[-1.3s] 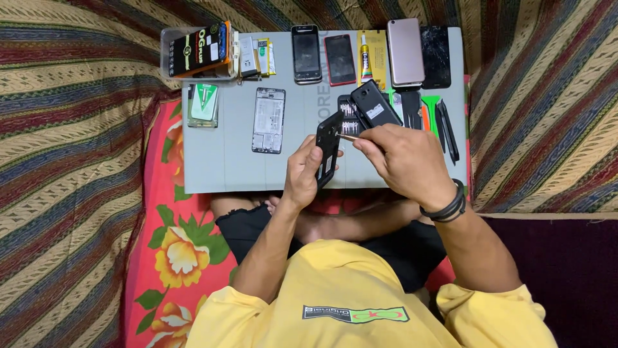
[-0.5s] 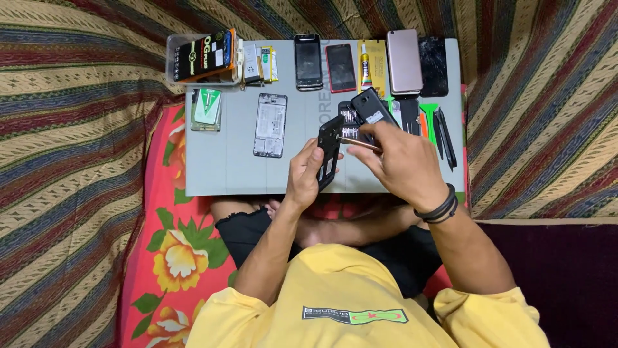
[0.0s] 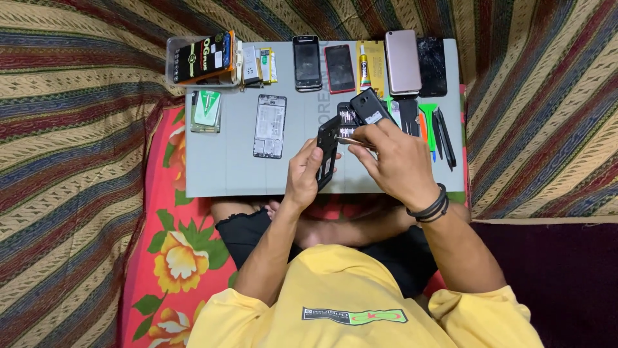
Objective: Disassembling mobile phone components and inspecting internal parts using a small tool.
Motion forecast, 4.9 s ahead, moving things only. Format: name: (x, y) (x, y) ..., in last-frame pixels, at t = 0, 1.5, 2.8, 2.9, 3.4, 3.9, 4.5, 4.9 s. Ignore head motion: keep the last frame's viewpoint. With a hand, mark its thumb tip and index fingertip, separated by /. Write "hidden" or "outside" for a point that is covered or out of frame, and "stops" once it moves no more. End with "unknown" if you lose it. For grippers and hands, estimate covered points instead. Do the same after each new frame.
black smartphone with back cover removed: (328, 152) (324, 149) (245, 142) (240, 143) (244, 145) (265, 139) (301, 141) (304, 142)
small metal precision screwdriver: (359, 144) (352, 142) (300, 133) (288, 132) (282, 130) (326, 108) (341, 144) (340, 143)
left hand: (318, 147)/(335, 139) (316, 145)/(325, 132) (224, 133)/(247, 126) (216, 135)/(242, 129) (223, 134)/(247, 131) (232, 129)/(265, 116) (269, 130)/(308, 122) (287, 138)/(315, 130)
right hand: (353, 148)/(356, 138) (345, 145)/(346, 134) (297, 133)/(292, 125) (287, 131)/(283, 125) (279, 127)/(274, 121) (322, 110)/(319, 101) (343, 145)/(338, 139) (345, 144)/(341, 140)

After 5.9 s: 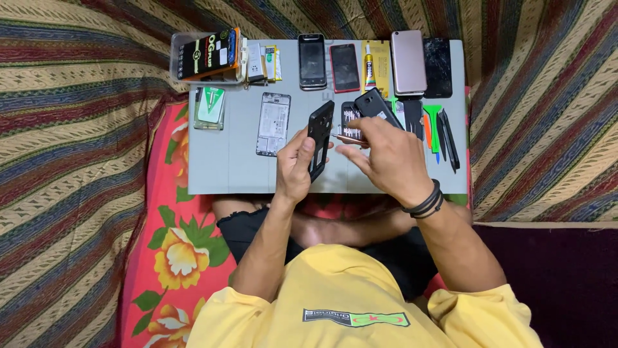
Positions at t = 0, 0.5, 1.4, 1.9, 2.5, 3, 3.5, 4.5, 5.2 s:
black smartphone with back cover removed: (320, 140) (321, 142) (325, 141) (320, 141) (250, 136) (241, 142) (258, 137) (318, 139) (318, 137)
small metal precision screwdriver: (353, 140) (355, 143) (354, 143) (347, 142) (307, 131) (285, 134) (307, 123) (337, 143) (341, 144)
left hand: (309, 138)/(323, 124) (313, 139)/(322, 124) (319, 139)/(325, 121) (312, 138)/(319, 122) (232, 129)/(253, 124) (221, 134)/(246, 130) (232, 126)/(261, 118) (288, 122)/(324, 118) (303, 129)/(328, 137)
right hand: (342, 145)/(351, 128) (346, 148)/(350, 135) (351, 141)/(353, 141) (348, 142)/(347, 142) (305, 135)/(300, 124) (283, 134)/(277, 126) (305, 126)/(307, 117) (340, 142)/(337, 139) (347, 142)/(346, 145)

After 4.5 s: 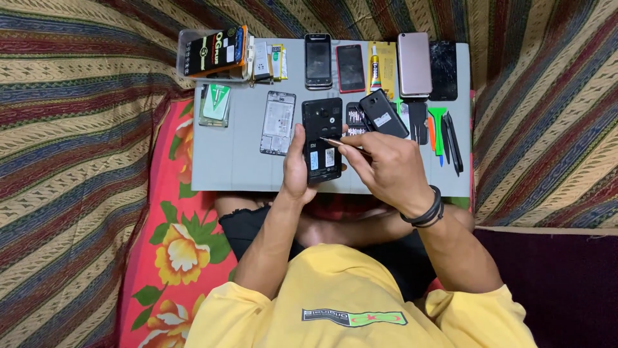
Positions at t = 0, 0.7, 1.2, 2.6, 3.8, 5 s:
black smartphone with back cover removed: (323, 140) (323, 139) (321, 139) (325, 141) (316, 140) (257, 137)
small metal precision screwdriver: (343, 145) (346, 146) (345, 145) (351, 146) (339, 141) (306, 119)
left hand: (293, 123)/(329, 120) (308, 130)/(333, 138) (309, 130)/(332, 133) (310, 132)/(325, 122) (304, 132)/(313, 120) (236, 123)/(261, 123)
right hand: (346, 144)/(342, 141) (353, 144)/(351, 147) (345, 147)/(346, 142) (342, 153)/(346, 138) (334, 145)/(333, 139) (305, 122)/(304, 110)

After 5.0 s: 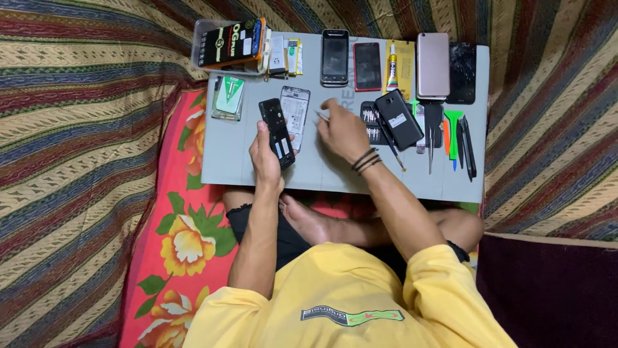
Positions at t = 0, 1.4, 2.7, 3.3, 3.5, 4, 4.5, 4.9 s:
black smartphone with back cover removed: (277, 133) (341, 135) (344, 136) (344, 135) (343, 135) (341, 135) (298, 132) (270, 135)
small metal precision screwdriver: (325, 118) (364, 141) (366, 143) (370, 143) (365, 143) (364, 142) (350, 132) (309, 123)
left hand: (258, 119)/(282, 120) (330, 126)/(343, 119) (339, 129)/(343, 115) (340, 130)/(344, 117) (339, 129)/(342, 116) (336, 128)/(339, 115) (282, 120)/(301, 120) (248, 121)/(274, 120)
right hand: (325, 121)/(324, 109) (372, 135)/(367, 142) (369, 143)/(367, 142) (364, 148)/(365, 138) (367, 143)/(364, 142) (364, 139)/(361, 140) (341, 134)/(339, 124) (309, 125)/(302, 117)

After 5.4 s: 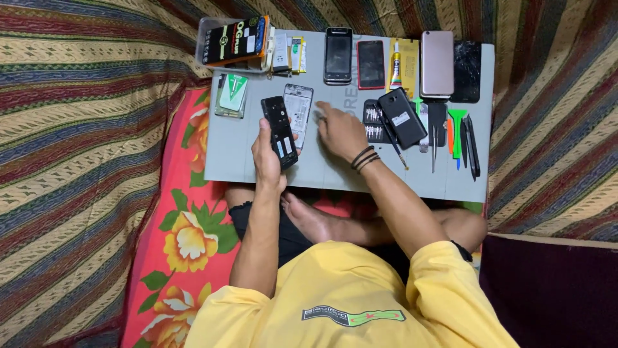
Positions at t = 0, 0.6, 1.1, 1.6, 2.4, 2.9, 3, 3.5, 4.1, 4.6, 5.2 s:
black smartphone with back cover removed: (280, 132) (341, 137) (343, 138) (347, 135) (350, 132) (352, 134) (352, 133) (351, 133) (350, 132) (345, 133) (319, 137)
small metal precision screwdriver: (323, 117) (367, 132) (370, 134) (371, 136) (375, 138) (382, 139) (377, 139) (376, 137) (380, 139) (374, 139) (345, 134)
left hand: (259, 116)/(285, 118) (323, 122)/(347, 131) (330, 122)/(350, 131) (344, 129)/(348, 116) (352, 132)/(353, 114) (353, 134)/(354, 116) (352, 133)/(353, 115) (351, 133)/(353, 116) (349, 132)/(349, 117) (345, 133)/(346, 117) (313, 126)/(317, 116)
right hand: (325, 121)/(320, 106) (369, 130)/(360, 126) (371, 132)/(364, 129) (382, 134)/(374, 146) (382, 137)/(375, 144) (373, 148)/(381, 133) (381, 135)/(380, 146) (379, 136)/(374, 139) (371, 144)/(372, 132) (371, 138)/(365, 132) (340, 133)/(339, 127)

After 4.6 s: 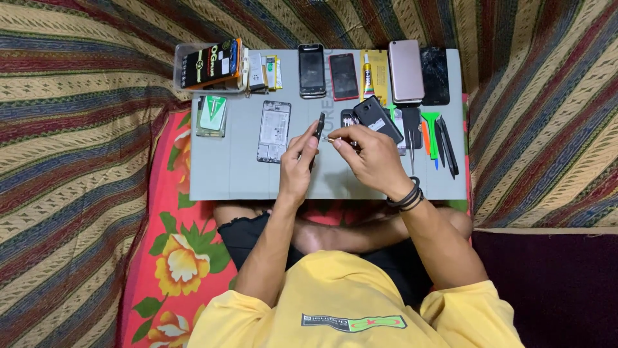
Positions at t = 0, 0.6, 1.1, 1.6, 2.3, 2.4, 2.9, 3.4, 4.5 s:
black smartphone with back cover removed: (316, 140) (291, 146) (296, 147) (297, 142) (294, 143) (290, 143) (252, 147) (257, 147) (341, 134)
small metal precision screwdriver: (340, 143) (314, 141) (316, 142) (319, 141) (322, 141) (321, 141) (288, 129) (289, 133) (381, 165)
left hand: (315, 140)/(316, 125) (284, 136)/(289, 126) (288, 138)/(292, 128) (295, 138)/(296, 126) (292, 139)/(293, 127) (287, 138)/(287, 126) (239, 137)/(248, 130) (241, 134)/(257, 130) (309, 117)/(350, 112)
right hand: (337, 142)/(331, 137) (309, 140)/(307, 134) (313, 140)/(308, 136) (316, 140)/(317, 135) (313, 146)/(310, 135) (312, 145)/(309, 134) (286, 131)/(281, 124) (291, 135)/(282, 126) (366, 168)/(372, 163)

